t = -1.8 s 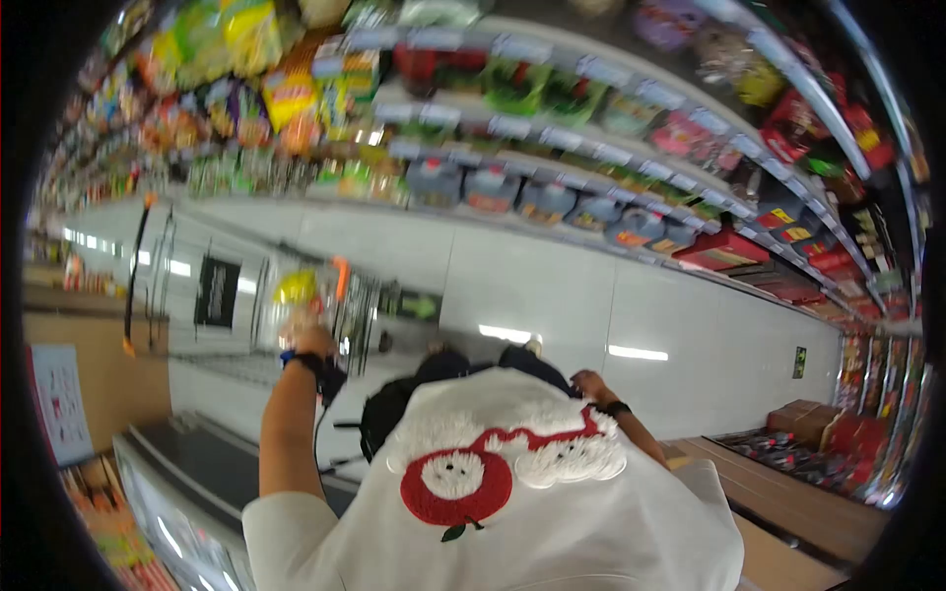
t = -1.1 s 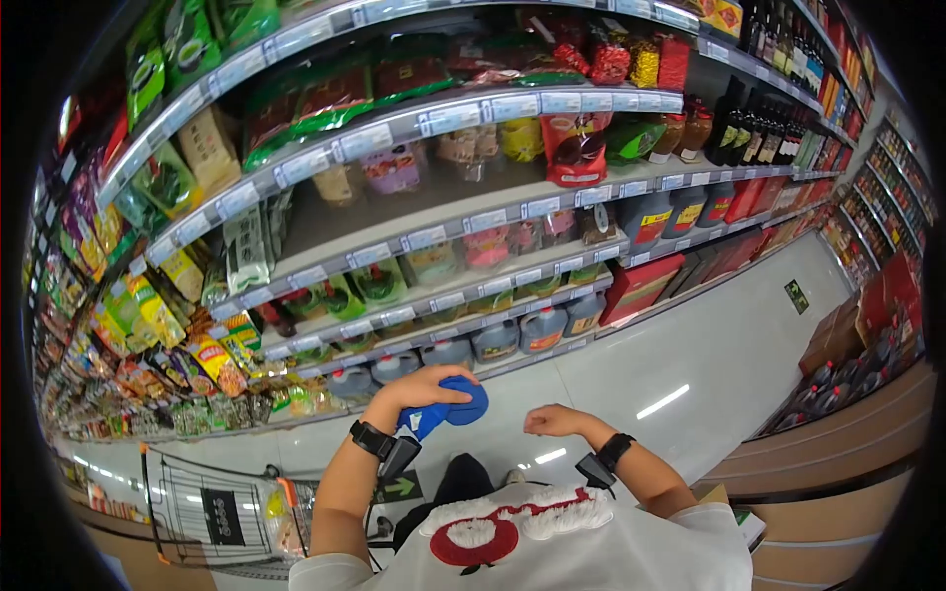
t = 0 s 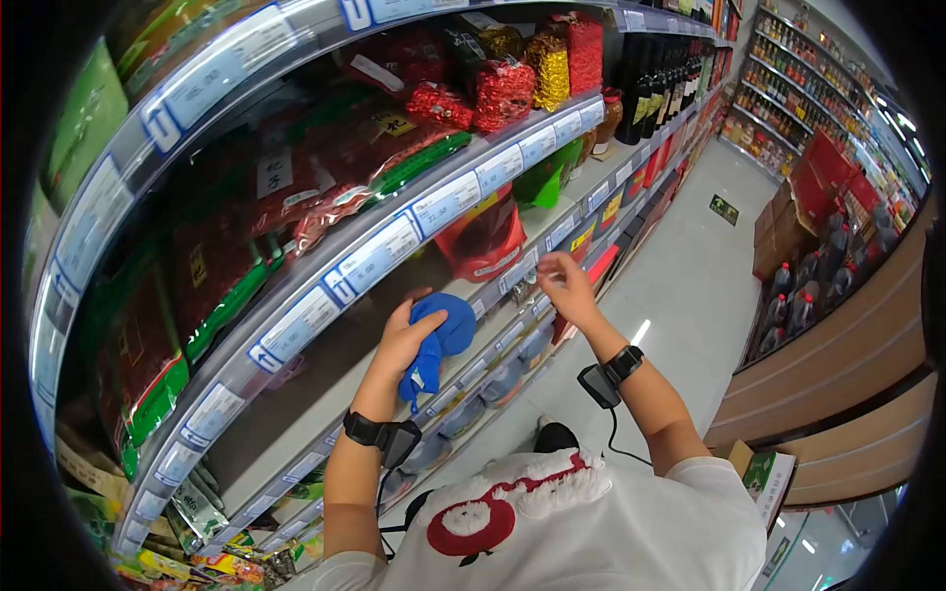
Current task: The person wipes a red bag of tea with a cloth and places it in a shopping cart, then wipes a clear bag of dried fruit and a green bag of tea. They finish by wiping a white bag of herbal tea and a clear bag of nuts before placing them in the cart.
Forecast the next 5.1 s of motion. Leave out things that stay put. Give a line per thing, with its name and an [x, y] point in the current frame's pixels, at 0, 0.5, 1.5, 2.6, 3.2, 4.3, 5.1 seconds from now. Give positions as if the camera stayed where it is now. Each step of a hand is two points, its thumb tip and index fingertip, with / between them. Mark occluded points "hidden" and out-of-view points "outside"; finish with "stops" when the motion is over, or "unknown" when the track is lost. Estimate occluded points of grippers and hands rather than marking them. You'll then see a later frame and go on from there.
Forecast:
blue cloth: [438, 337] [459, 299] [469, 321] [492, 461] [662, 481] outside outside
red tea bag: [482, 239] [482, 239] [500, 246] [555, 368] [646, 422] outside outside
left hand: [444, 313]/[430, 289] [466, 267]/[446, 252] [471, 299]/[465, 290] [507, 453]/[507, 432] [674, 500]/[683, 484] outside outside
right hand: [539, 280]/[544, 264] [520, 247]/[532, 218] [542, 272]/[549, 260] [592, 431]/[571, 379] [666, 487]/[648, 435] outside outside

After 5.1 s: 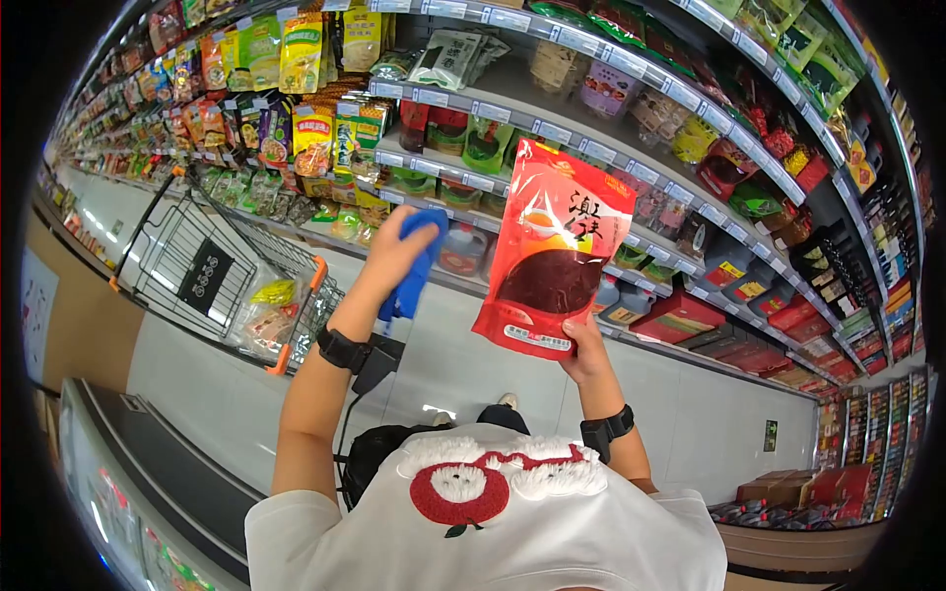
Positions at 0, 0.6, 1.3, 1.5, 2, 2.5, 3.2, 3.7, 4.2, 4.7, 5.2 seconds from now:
blue cloth: [415, 260] [439, 301] [482, 295] [496, 295] [470, 241] [507, 316] [523, 251] [575, 229] [534, 291] [368, 350] [301, 338]
red tea bag: [556, 248] [522, 263] [532, 245] [547, 245] [510, 295] [584, 260] [557, 298] [554, 276] [503, 251] [403, 243] [323, 267]
left hand: [439, 230]/[433, 220] [478, 264]/[489, 239] [508, 278]/[491, 263] [518, 287]/[498, 270] [483, 221]/[461, 205] [519, 314]/[510, 296] [540, 250]/[532, 233] [593, 224]/[585, 207] [557, 294]/[548, 280] [340, 311]/[350, 309] [337, 348]/[315, 331]
right hand: [559, 324]/[555, 289] [548, 340]/[530, 292] [483, 338]/[563, 258] [492, 333]/[570, 253] [518, 383]/[514, 283] [595, 335]/[567, 285] [610, 350]/[570, 314] [618, 295]/[571, 270] [558, 257]/[523, 260] [444, 228]/[397, 237] [319, 256]/[288, 274]

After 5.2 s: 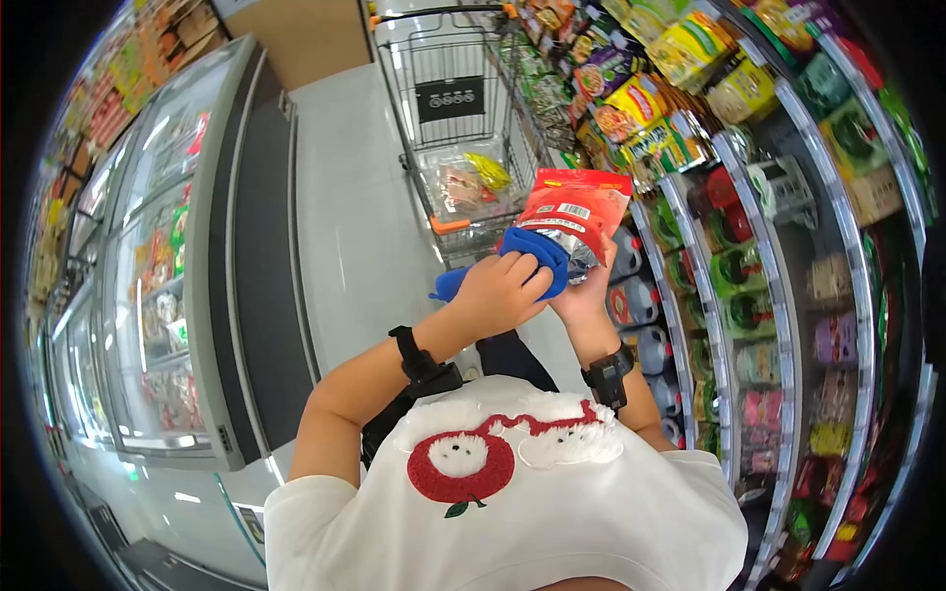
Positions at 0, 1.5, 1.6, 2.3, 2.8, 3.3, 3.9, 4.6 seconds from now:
blue cloth: [525, 263] [443, 206] [443, 202] [610, 287] [654, 478] [705, 478] [770, 406] [813, 386]
red tea bag: [572, 219] [476, 188] stops
left hand: [539, 302]/[545, 275] [464, 185]/[462, 191] [465, 181]/[464, 188] [603, 274]/[619, 265] [653, 460]/[681, 450] [703, 473]/[712, 475] [772, 394]/[782, 388] [808, 325]/[819, 315]
right hand: [606, 229]/[569, 209] [461, 186]/[490, 178] [464, 194]/[487, 190] [609, 300]/[629, 287] [644, 485]/[680, 492] [695, 480]/[720, 474] [765, 411]/[771, 406] [825, 383]/[828, 376]

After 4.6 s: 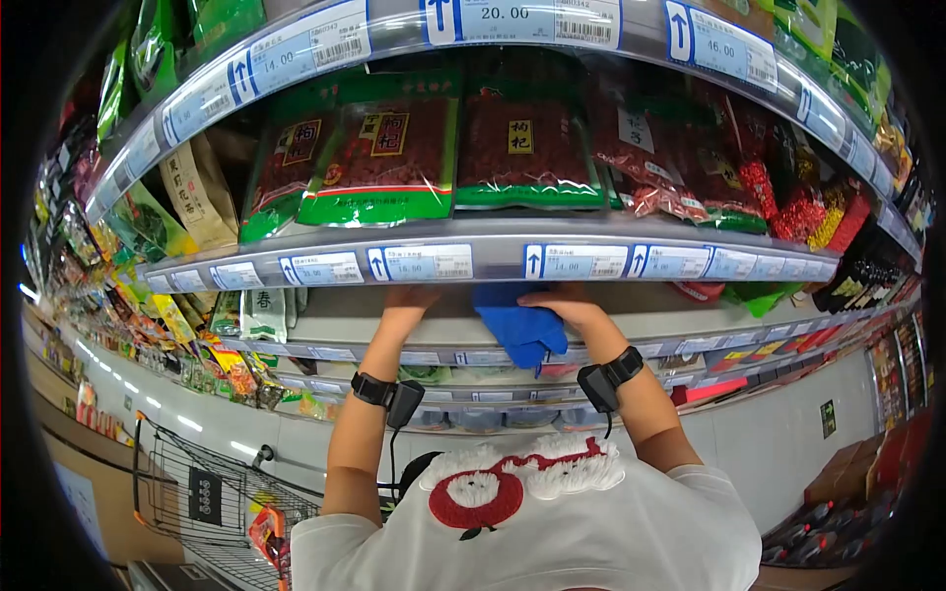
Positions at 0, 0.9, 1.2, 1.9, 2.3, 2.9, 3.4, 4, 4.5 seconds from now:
blue cloth: [520, 322] [516, 363] [507, 436] [590, 549] [605, 584] outside outside outside [408, 579]
clear dried fruit tea bag with purple label: hidden [441, 348] [439, 390] [556, 534] outside outside outside [369, 585] [359, 588]
left hand: [437, 290]/[429, 260] [416, 355]/[405, 345] [427, 420]/[433, 388] [549, 556]/[555, 521] outside/[532, 583] outside outside [325, 575]/[359, 566] [305, 579]/[343, 564]
right hand: [520, 301]/[523, 268] [524, 347]/[511, 332] [518, 430]/[510, 409] [587, 555]/[601, 540] [614, 586]/[612, 583] outside outside outside [419, 581]/[410, 564]

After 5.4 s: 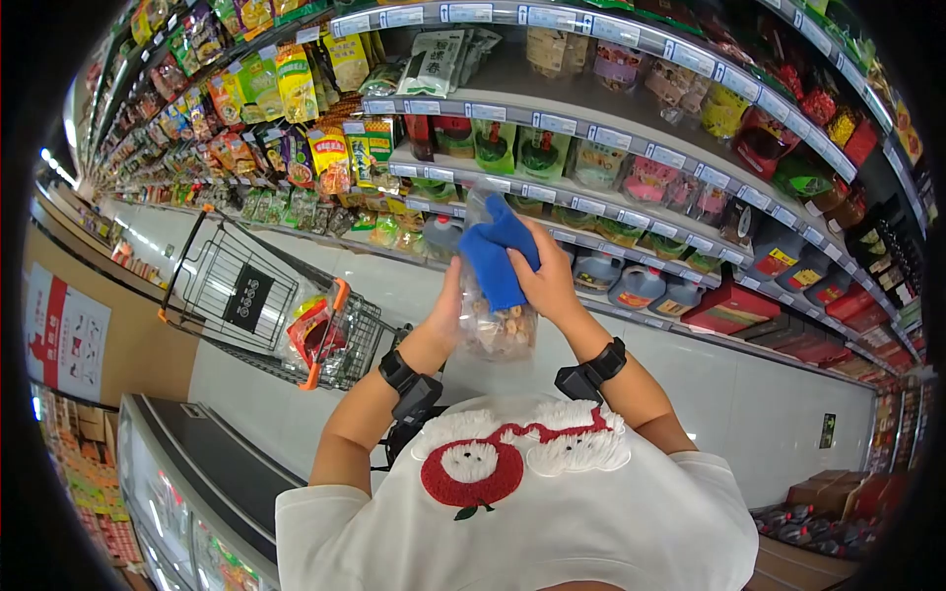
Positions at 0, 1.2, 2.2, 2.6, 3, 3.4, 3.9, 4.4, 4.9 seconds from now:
blue cloth: [498, 251] [479, 314] [480, 333] [520, 250] [443, 323] [457, 294] [371, 339] [309, 319] [320, 324]
clear dried fruit tea bag with purple label: [495, 293] [446, 240] [426, 254] [484, 291] [421, 245] [370, 279] [341, 319] [295, 338] [301, 347]
left hand: [454, 255]/[500, 264] [406, 241]/[467, 239] [376, 236]/[446, 220] [441, 267]/[495, 259] [379, 247]/[450, 247] [299, 264]/[356, 246] [279, 313]/[305, 306] [270, 336]/[279, 340] [289, 352]/[299, 358]
right hand: [512, 256]/[515, 220] [497, 320]/[479, 289] [504, 347]/[478, 327] [525, 266]/[529, 222] [455, 335]/[434, 303] [463, 270]/[453, 261] [351, 318]/[349, 315] [292, 317]/[292, 313] [317, 330]/[319, 332]

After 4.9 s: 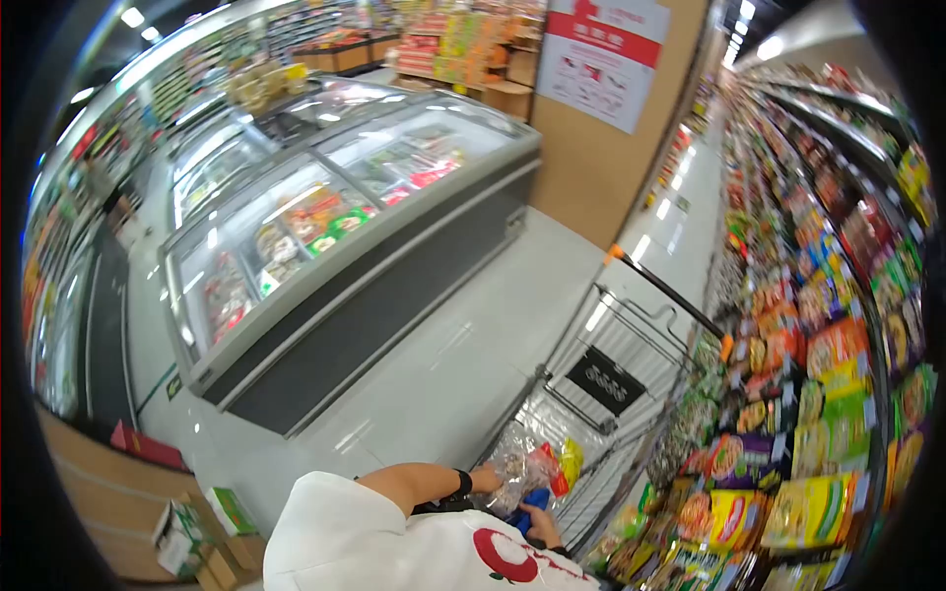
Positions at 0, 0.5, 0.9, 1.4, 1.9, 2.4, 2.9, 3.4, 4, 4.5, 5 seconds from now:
blue cloth: [529, 507] [536, 506] [526, 571] outside hidden hidden hidden hidden hidden outside hidden
left hand: [505, 477]/[498, 476] [494, 505]/[495, 498] [484, 541]/[488, 534] outside outside unknown
right hand: [524, 503]/[523, 500] [529, 504]/[531, 499] [523, 571]/[552, 570] outside unknown

